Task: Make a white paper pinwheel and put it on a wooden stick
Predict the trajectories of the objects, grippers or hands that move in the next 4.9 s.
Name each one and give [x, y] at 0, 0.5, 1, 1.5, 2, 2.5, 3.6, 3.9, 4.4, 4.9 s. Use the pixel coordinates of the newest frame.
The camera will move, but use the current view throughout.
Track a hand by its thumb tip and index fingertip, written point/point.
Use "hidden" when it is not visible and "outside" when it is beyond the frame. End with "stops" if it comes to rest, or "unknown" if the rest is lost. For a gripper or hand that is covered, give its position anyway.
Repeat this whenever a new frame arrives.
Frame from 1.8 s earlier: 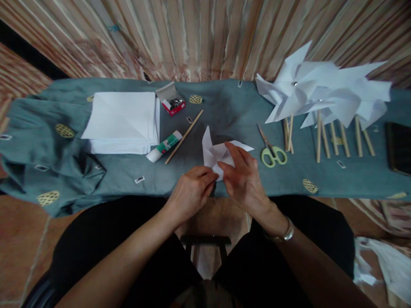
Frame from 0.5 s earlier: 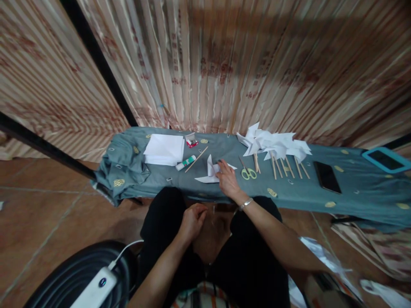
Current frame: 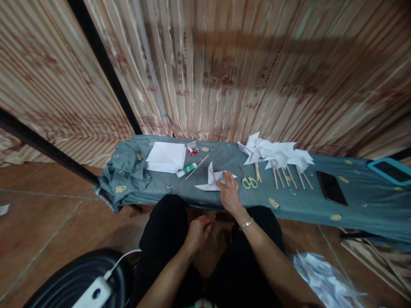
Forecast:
left hand: [210, 224]/[216, 226] [212, 223]/[217, 225] [214, 200]/[216, 191] [214, 189]/[215, 184] [215, 188]/[218, 187] [215, 188]/[218, 187] [207, 183]/[209, 178] [201, 180]/[197, 174] [202, 176]/[213, 182] [214, 189]/[215, 181]
right hand: [223, 188]/[216, 184] [223, 183]/[217, 181] [222, 182]/[218, 179] [220, 183]/[218, 184] [220, 182]/[219, 182] [222, 184]/[218, 183] [218, 189]/[216, 182] [221, 185]/[216, 183] [220, 188]/[215, 186] [218, 199]/[215, 186]

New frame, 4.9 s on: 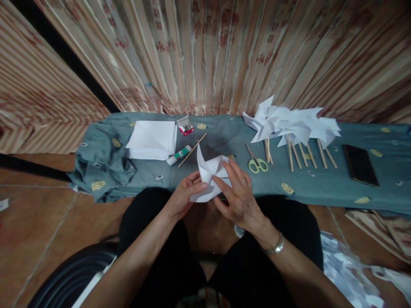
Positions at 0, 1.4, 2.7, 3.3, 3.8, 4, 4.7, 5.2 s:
white paper pinwheel: [213, 177] [213, 185] [148, 129] [133, 123] [138, 125] stops
left hand: [210, 186]/[213, 171] [217, 187]/[213, 177] [151, 131]/[146, 127] [137, 123]/[131, 120] [141, 125]/[137, 123] [141, 124]/[138, 123] stops
right hand: [217, 195]/[212, 178] [221, 204]/[215, 188] [211, 180]/[207, 182] [189, 126]/[187, 129] [186, 127]/[187, 128] [186, 127]/[187, 128] [187, 128]/[186, 129] [188, 124]/[186, 128]

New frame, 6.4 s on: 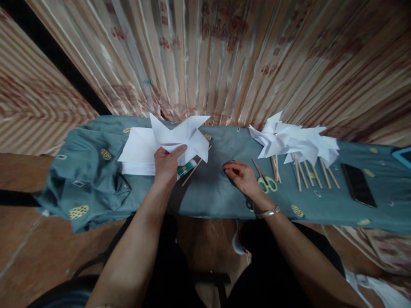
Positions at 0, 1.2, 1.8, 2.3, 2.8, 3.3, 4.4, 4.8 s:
white paper pinwheel: [184, 145] [214, 154] [232, 159] [236, 160] [235, 160] [235, 162] [231, 163] [232, 164]
small metal thumbtack: hidden [228, 167] [238, 164] [237, 163] [237, 164] [237, 165] [230, 165] [232, 166]
left hand: [189, 144]/[183, 143] [215, 157]/[212, 154] [233, 162]/[232, 156] [237, 164]/[236, 160] [234, 165]/[234, 160] [233, 166]/[233, 164] [235, 167]/[229, 162] [237, 169]/[230, 163]
right hand: [226, 171]/[221, 170] [230, 169]/[228, 166] [243, 167]/[239, 167] [240, 166]/[238, 165] [239, 168]/[238, 165] [238, 168]/[238, 167] [235, 166]/[245, 147] [236, 168]/[244, 145]

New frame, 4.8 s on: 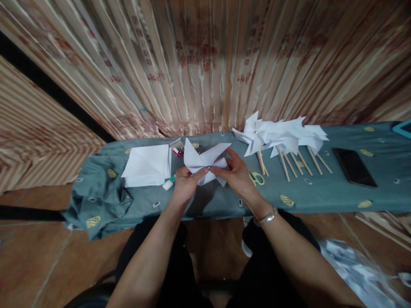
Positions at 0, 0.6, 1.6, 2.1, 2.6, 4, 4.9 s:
white paper pinwheel: [208, 166] [208, 166] [208, 166] [208, 167] [208, 167] [208, 168] [223, 170]
small metal thumbtack: [209, 168] [209, 168] [209, 168] [208, 168] [209, 168] [209, 169] [224, 170]
right hand: [210, 168]/[218, 148] [209, 169]/[216, 153] [210, 168]/[217, 151] [209, 168]/[217, 154] [209, 169]/[216, 156] [209, 169]/[213, 161] [225, 172]/[229, 163]

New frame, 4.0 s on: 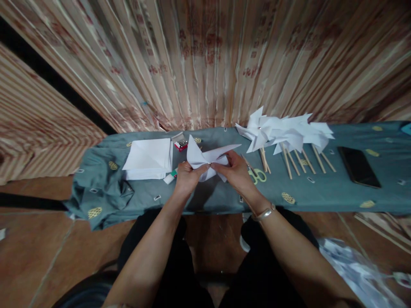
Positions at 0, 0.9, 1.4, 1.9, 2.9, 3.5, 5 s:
white paper pinwheel: [210, 163] [225, 165] [223, 183] [229, 181] [209, 185] stops
wooden stick: hidden [185, 165] [194, 159] [203, 166] [207, 171] [203, 167] [203, 169]
small metal thumbtack: [211, 164] [226, 165] [224, 183] hidden hidden hidden hidden
left hand: [211, 166]/[208, 163] [212, 166]/[215, 162] [197, 156]/[200, 153] [211, 156]/[211, 153] [207, 173]/[212, 176] [204, 168]/[207, 168] [204, 171]/[205, 172]
right hand: [211, 164]/[215, 157] [227, 167]/[231, 159] [226, 183]/[225, 166] [234, 181]/[232, 162] [222, 181]/[218, 169] [219, 180]/[213, 170] [218, 182]/[212, 165]

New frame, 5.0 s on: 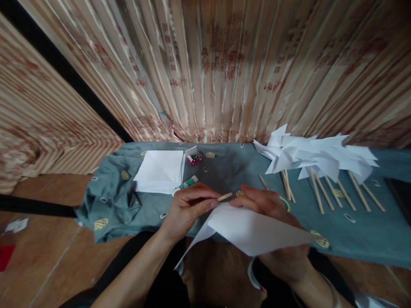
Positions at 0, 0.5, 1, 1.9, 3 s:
wooden stick: [220, 199] [212, 191] [222, 199] [222, 201] [222, 203]
left hand: [222, 202]/[222, 201] [215, 194]/[212, 192] [222, 204]/[221, 202] [222, 204]/[222, 204] [222, 206]/[222, 206]
right hand: [238, 220]/[233, 200] [234, 219]/[230, 195] [233, 219]/[230, 200] [233, 218]/[231, 196] [234, 217]/[237, 190]

